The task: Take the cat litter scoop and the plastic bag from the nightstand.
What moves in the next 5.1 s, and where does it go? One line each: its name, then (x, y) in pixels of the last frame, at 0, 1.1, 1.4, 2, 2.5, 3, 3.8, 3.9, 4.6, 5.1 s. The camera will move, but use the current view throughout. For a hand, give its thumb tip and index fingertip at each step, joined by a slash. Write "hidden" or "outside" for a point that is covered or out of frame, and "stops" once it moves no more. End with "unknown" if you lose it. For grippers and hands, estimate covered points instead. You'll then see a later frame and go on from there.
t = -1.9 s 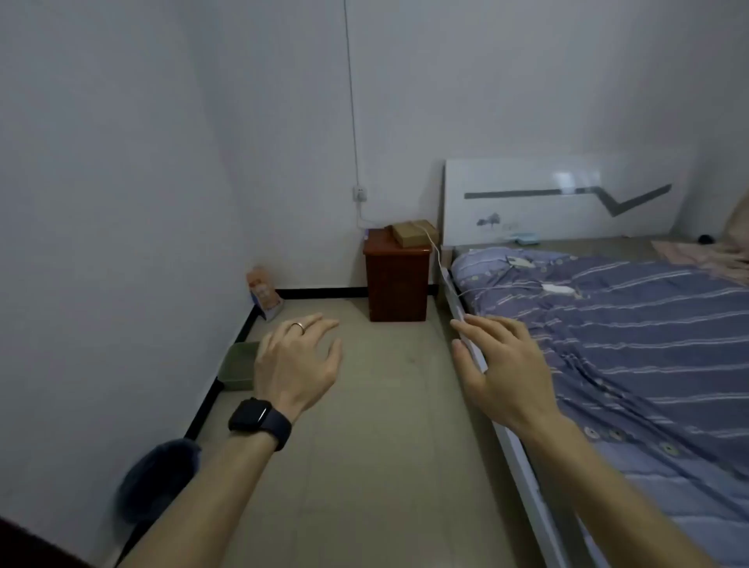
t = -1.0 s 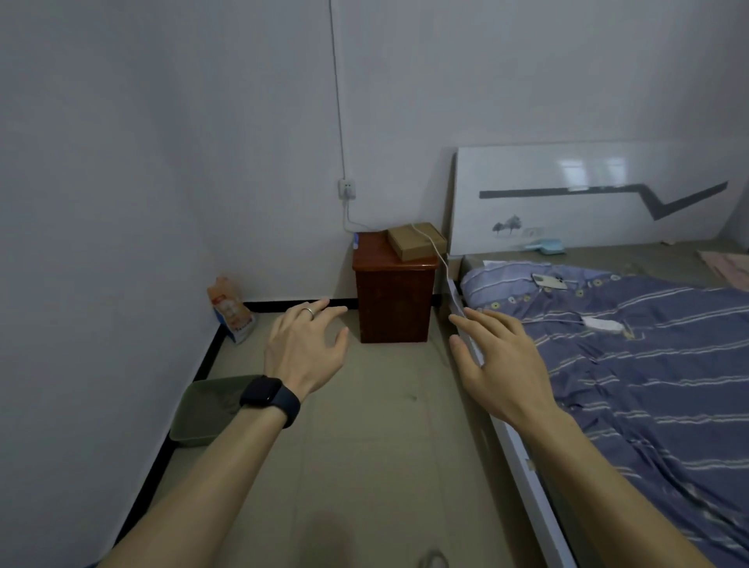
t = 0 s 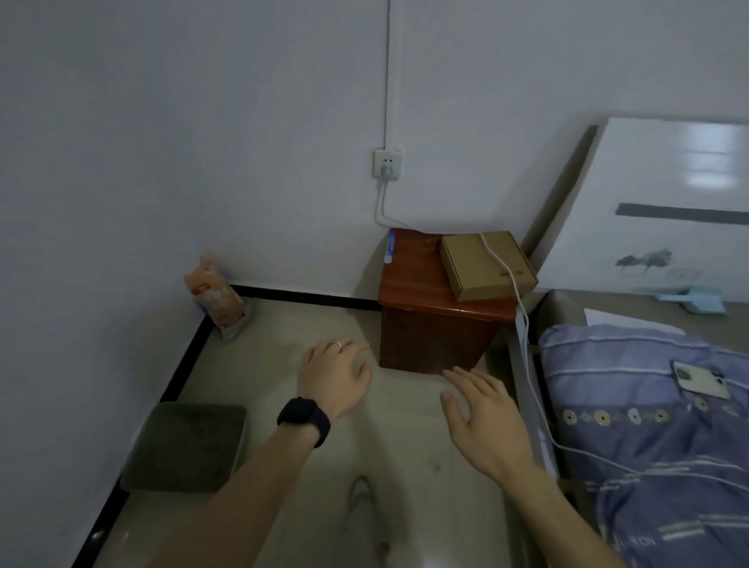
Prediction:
red-brown wooden nightstand door: (433, 350) (433, 350) (453, 344) (444, 364) (444, 381) (476, 408) (519, 410) stops
translucent plastic bag with red print: hidden hidden hidden (404, 350) (404, 350) (404, 350) (404, 350) (404, 350) (398, 350) (387, 367)
left hand: (366, 362)/(366, 346) (395, 328)/(383, 316) (391, 320)/(385, 320) (399, 359)/(387, 363) (413, 324)/(409, 299) (422, 324)/(409, 300) (406, 370)/(404, 352) (404, 375)/(400, 358) (395, 359)/(394, 340) (378, 376)/(378, 355)
right hand: (444, 394)/(447, 373) (407, 332)/(414, 315) (407, 338)/(412, 319) (413, 349)/(445, 343) (429, 377)/(459, 359) (481, 402)/(489, 377) (442, 387)/(447, 370) (431, 388)/(435, 374) (409, 344)/(412, 348) (410, 354)/(415, 356)

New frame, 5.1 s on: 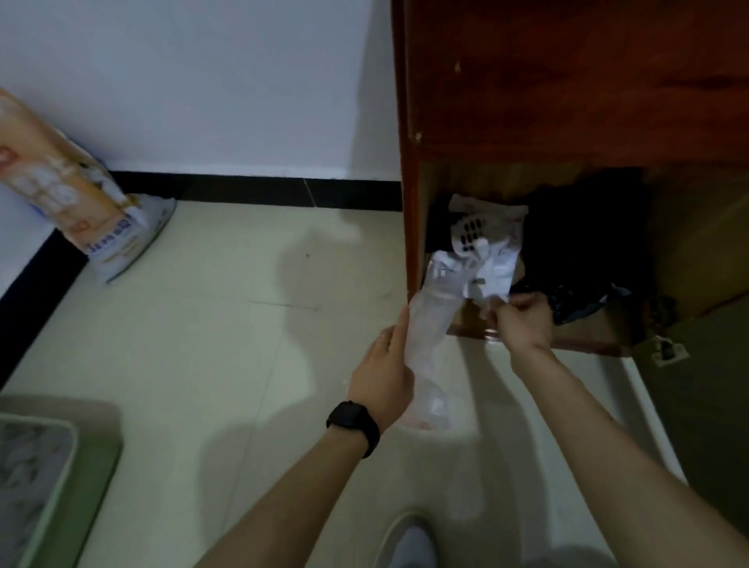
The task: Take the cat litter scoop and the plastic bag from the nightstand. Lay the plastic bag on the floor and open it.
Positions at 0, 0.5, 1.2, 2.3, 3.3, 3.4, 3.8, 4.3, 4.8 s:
red-brown wooden nightstand door: (708, 416) (708, 416) (708, 416) (651, 406) (564, 279) (560, 278) (551, 253) stops
white slotted cat litter scoop: (474, 242) (405, 399) (350, 415) (350, 415) (350, 415) (350, 415) (350, 415) (341, 407) (300, 426)
translucent plastic bag with red print: (428, 340) (301, 457) (233, 499) outside outside outside (261, 506) (261, 471) outside
left hand: (402, 361)/(401, 303) (280, 468)/(258, 428) (297, 466)/(262, 420) (676, 148)/outside (476, 52)/outside (465, 68)/outside (354, 310)/(363, 214) (310, 487)/(259, 442) outside/(179, 537)
right hand: (490, 299)/(505, 305) (427, 484)/(430, 469) (399, 455)/(403, 443) outside (534, 284)/(610, 169) (534, 289)/(611, 168) (505, 347)/(553, 252) (359, 458)/(383, 422) (365, 472)/(377, 457)

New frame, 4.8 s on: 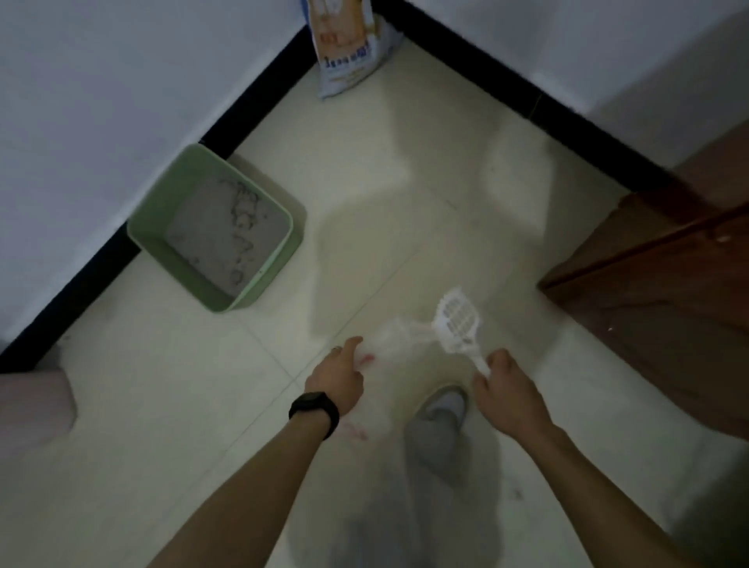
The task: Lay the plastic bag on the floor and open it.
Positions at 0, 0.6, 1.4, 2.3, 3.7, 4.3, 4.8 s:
white slotted cat litter scoop: (461, 331) hidden hidden hidden outside outside outside
translucent plastic bag with red print: (372, 369) hidden hidden outside (86, 371) outside outside

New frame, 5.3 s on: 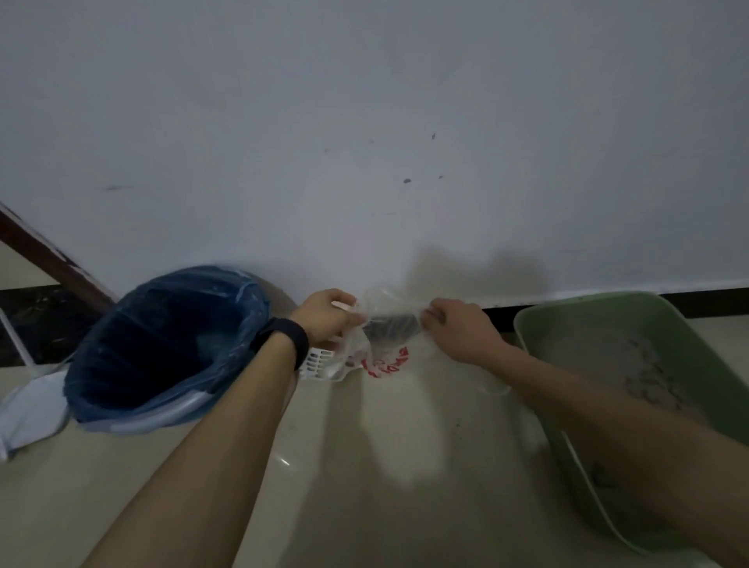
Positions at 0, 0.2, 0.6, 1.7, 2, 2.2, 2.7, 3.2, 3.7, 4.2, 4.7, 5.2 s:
translucent plastic bag with red print: (390, 340) (385, 338) (367, 366) (377, 354) (373, 377) (373, 381) (359, 421) (359, 423) (365, 418) (354, 436) (356, 437) (355, 429)
left hand: (363, 313)/(357, 307) (345, 326)/(342, 333) (339, 323)/(344, 327) (315, 350)/(315, 334) (360, 374)/(359, 368) (353, 381)/(354, 383) (317, 457)/(321, 385) (334, 429)/(326, 404) (357, 447)/(357, 395) (351, 470)/(343, 403) (339, 434)/(343, 416) (332, 437)/(339, 404)
right hand: (423, 313)/(440, 330) (425, 302)/(431, 317) (429, 331)/(440, 342) (423, 331)/(427, 316) (427, 354)/(407, 367) (404, 371)/(394, 367) (407, 443)/(386, 378) (376, 419)/(389, 379) (380, 430)/(368, 381) (374, 459)/(384, 387) (386, 423)/(375, 401) (388, 431)/(373, 399)

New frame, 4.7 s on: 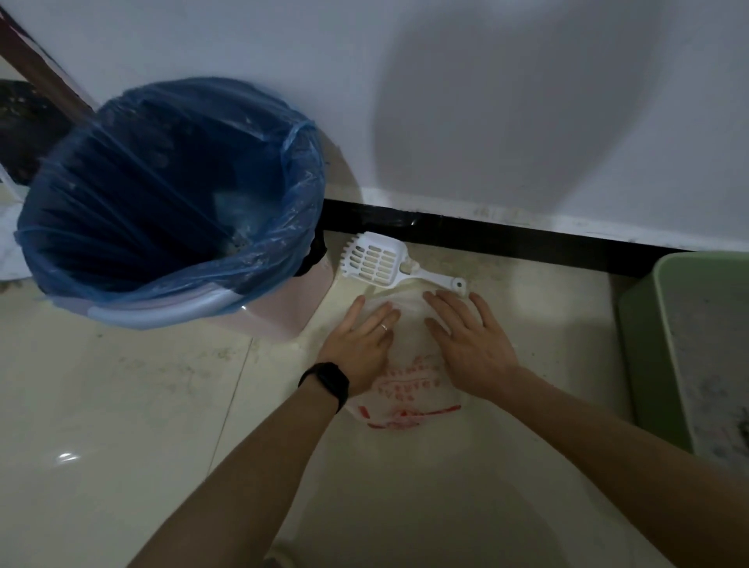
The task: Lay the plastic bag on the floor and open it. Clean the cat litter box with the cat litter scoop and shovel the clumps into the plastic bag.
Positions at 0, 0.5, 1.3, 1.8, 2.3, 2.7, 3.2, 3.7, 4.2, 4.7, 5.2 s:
white slotted cat litter scoop: (394, 265) (394, 265) (394, 265) (394, 265) (394, 265) (394, 265) (400, 270) (394, 270) (678, 282) outside outside
translucent plastic bag with red print: (407, 363) (408, 355) (402, 359) (418, 359) (484, 389) stops
left hand: (384, 354)/(390, 333) (377, 357)/(388, 319) (381, 379)/(398, 316) (389, 366)/(405, 319) (529, 302)/(533, 260) (655, 382)/(657, 343) (485, 289)/(476, 270) (475, 285)/(481, 270) (736, 212)/(728, 203) outside (705, 435)/(664, 346)
right hand: (444, 354)/(432, 325) (445, 364)/(430, 322) (432, 383)/(425, 310) (443, 374)/(431, 331) (612, 324)/(601, 272) (705, 431)/(710, 384) (675, 433)/(680, 400) (677, 433)/(681, 403) (742, 410)/(719, 395) outside/(739, 358) outside

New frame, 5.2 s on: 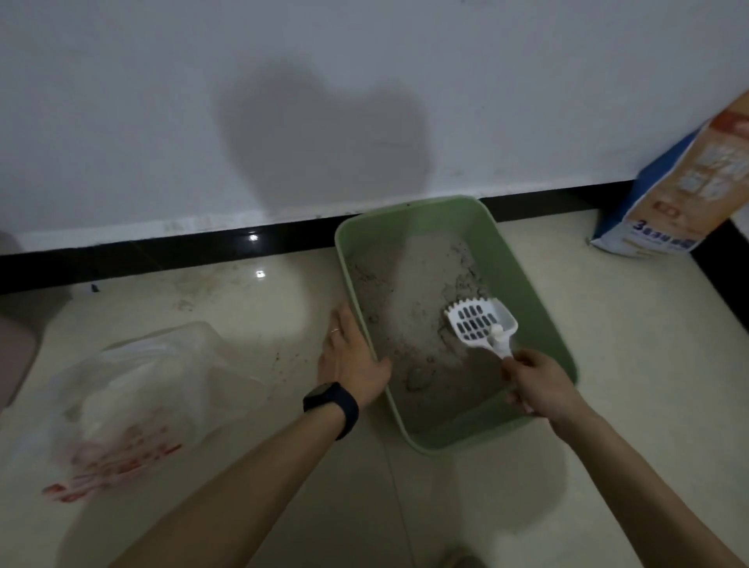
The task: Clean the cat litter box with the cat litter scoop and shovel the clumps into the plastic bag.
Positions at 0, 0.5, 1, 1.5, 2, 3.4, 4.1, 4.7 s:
white slotted cat litter scoop: (488, 330) (473, 325) (447, 287) (431, 299) (391, 288) (245, 318) (470, 362) (449, 300)
left hand: (391, 353)/(345, 296) (364, 340)/(339, 289) (316, 321)/(304, 279) (360, 352)/(354, 299) (163, 356)/(160, 298) (133, 391)/(131, 316) (362, 334)/(347, 281) (361, 333)/(347, 280)
right hand: (505, 359)/(503, 373) (486, 349)/(488, 359) (460, 330)/(458, 347) (448, 342)/(444, 362) (415, 336)/(410, 355) (285, 354)/(281, 356) (489, 371)/(511, 399) (467, 335)/(461, 356)

